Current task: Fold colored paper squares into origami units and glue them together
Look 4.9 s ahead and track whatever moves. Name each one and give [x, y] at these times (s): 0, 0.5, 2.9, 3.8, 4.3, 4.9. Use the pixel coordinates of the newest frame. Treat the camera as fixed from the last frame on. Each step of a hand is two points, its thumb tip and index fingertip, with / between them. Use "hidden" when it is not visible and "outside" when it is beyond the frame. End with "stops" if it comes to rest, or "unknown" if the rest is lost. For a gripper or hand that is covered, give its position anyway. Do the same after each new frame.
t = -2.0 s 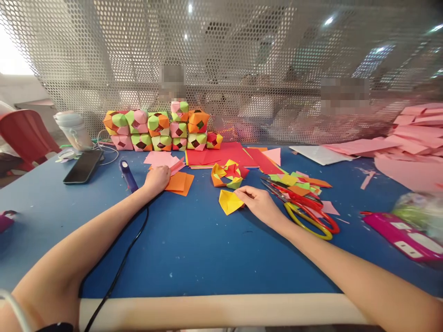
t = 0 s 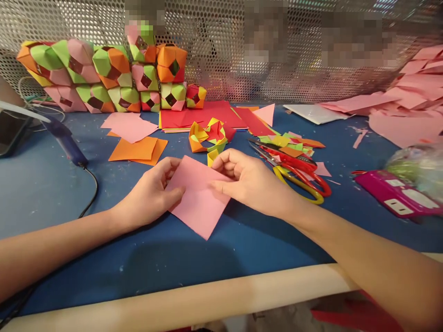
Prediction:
pink paper square: [198, 196] [205, 205] [208, 220] stops
left hand: [187, 189]/[190, 172] [177, 198]/[196, 183] [190, 216]/[195, 219] [183, 200]/[189, 199] [180, 203]/[188, 209] [178, 209]/[186, 218]
right hand: [211, 185]/[213, 173] [215, 194]/[204, 192] [230, 224]/[208, 226] [219, 211]/[196, 206] [222, 211]/[208, 216] [222, 215]/[207, 221]

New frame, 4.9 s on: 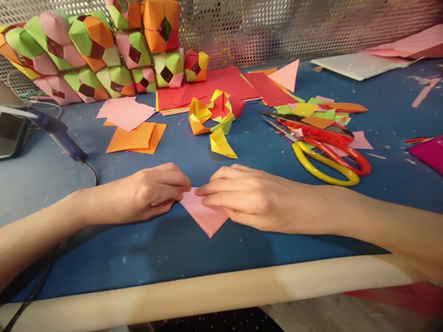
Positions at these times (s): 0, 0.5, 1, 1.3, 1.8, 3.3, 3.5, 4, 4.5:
pink paper square: [206, 208] [208, 210] [206, 204] [208, 212] [206, 208] [207, 174] [223, 199] [216, 180] [208, 186]
left hand: [175, 201]/[185, 209] [195, 208]/[190, 205] [197, 209]/[196, 211] [196, 212]/[199, 216] [191, 208]/[189, 212] [189, 174]/[180, 177] [209, 200]/[196, 199] [195, 195]/[192, 190] [183, 174]/[181, 179]
right hand: [223, 205]/[208, 212] [220, 204]/[209, 211] [233, 225]/[214, 242] [222, 205]/[209, 211] [230, 204]/[230, 214] [234, 145]/[224, 119] [228, 172]/[214, 132] [228, 164]/[211, 151] [226, 178]/[222, 177]

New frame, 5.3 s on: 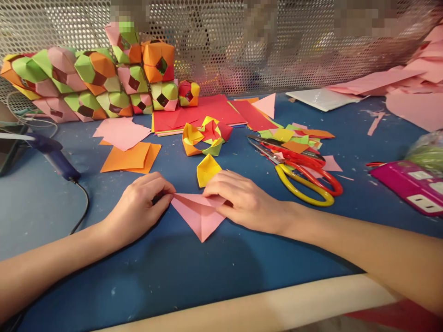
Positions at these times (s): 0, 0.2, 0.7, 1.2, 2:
pink paper square: [200, 212] [198, 209] [196, 210] [192, 213] [191, 214]
right hand: [218, 197]/[211, 204] [213, 196]/[210, 203] [211, 214]/[203, 215] [210, 225]/[203, 225] [211, 235]/[202, 232]

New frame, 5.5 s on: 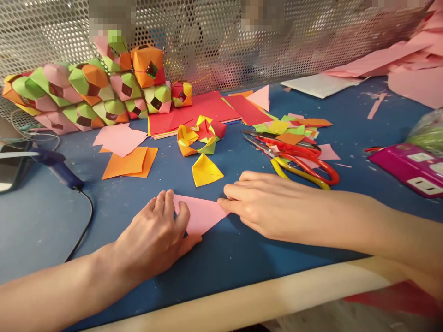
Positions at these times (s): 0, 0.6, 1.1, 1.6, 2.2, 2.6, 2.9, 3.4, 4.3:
pink paper square: [197, 212] [198, 211] [197, 212] [201, 216] [187, 186] [207, 199] [198, 193] [196, 209] [200, 207]
yellow folded origami unit: [206, 172] [206, 172] [206, 172] [196, 160] [192, 160] stops
left hand: [195, 234]/[181, 208] [196, 232]/[201, 217] [195, 233]/[187, 207] [202, 252]/[192, 213] [174, 197]/[169, 200] [184, 211]/[176, 221] [177, 193]/[174, 185] [171, 203]/[183, 202] [181, 205]/[182, 204]

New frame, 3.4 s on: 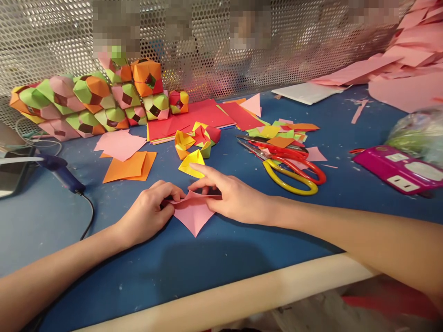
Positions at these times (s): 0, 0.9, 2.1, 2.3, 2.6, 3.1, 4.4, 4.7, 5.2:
pink paper square: [193, 209] [197, 206] [187, 196] [185, 199] [184, 200] [195, 200] [187, 201] [191, 206] [198, 224]
left hand: [170, 204]/[181, 203] [179, 205]/[180, 205] [179, 192]/[180, 180] [182, 198]/[184, 184] [181, 198]/[181, 194] [164, 179]/[173, 185] [183, 196]/[184, 190] [182, 197]/[185, 195] [193, 208]/[198, 218]
right hand: [209, 199]/[186, 167] [206, 191]/[188, 175] [200, 194]/[193, 178] [198, 197]/[192, 181] [197, 198]/[192, 184] [208, 194]/[193, 180] [200, 189]/[195, 169] [199, 191]/[196, 170] [198, 206]/[195, 185]

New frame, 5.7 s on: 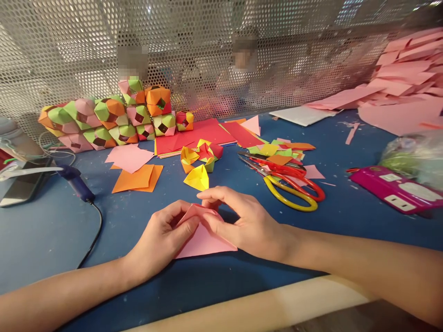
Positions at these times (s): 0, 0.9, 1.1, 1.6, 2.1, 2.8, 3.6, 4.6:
left hand: [200, 217]/[205, 221] [189, 220]/[204, 224] [198, 216]/[203, 224] [200, 217]/[203, 219] [200, 220]/[202, 221] [196, 211]/[199, 216] [200, 211]/[204, 216] [201, 211]/[203, 217]
right hand: [208, 216]/[199, 203] [210, 217]/[200, 224] [211, 218]/[202, 225] [205, 216]/[204, 218] [206, 217]/[204, 223] [201, 215]/[200, 206] [208, 209]/[198, 210] [205, 211]/[199, 214]

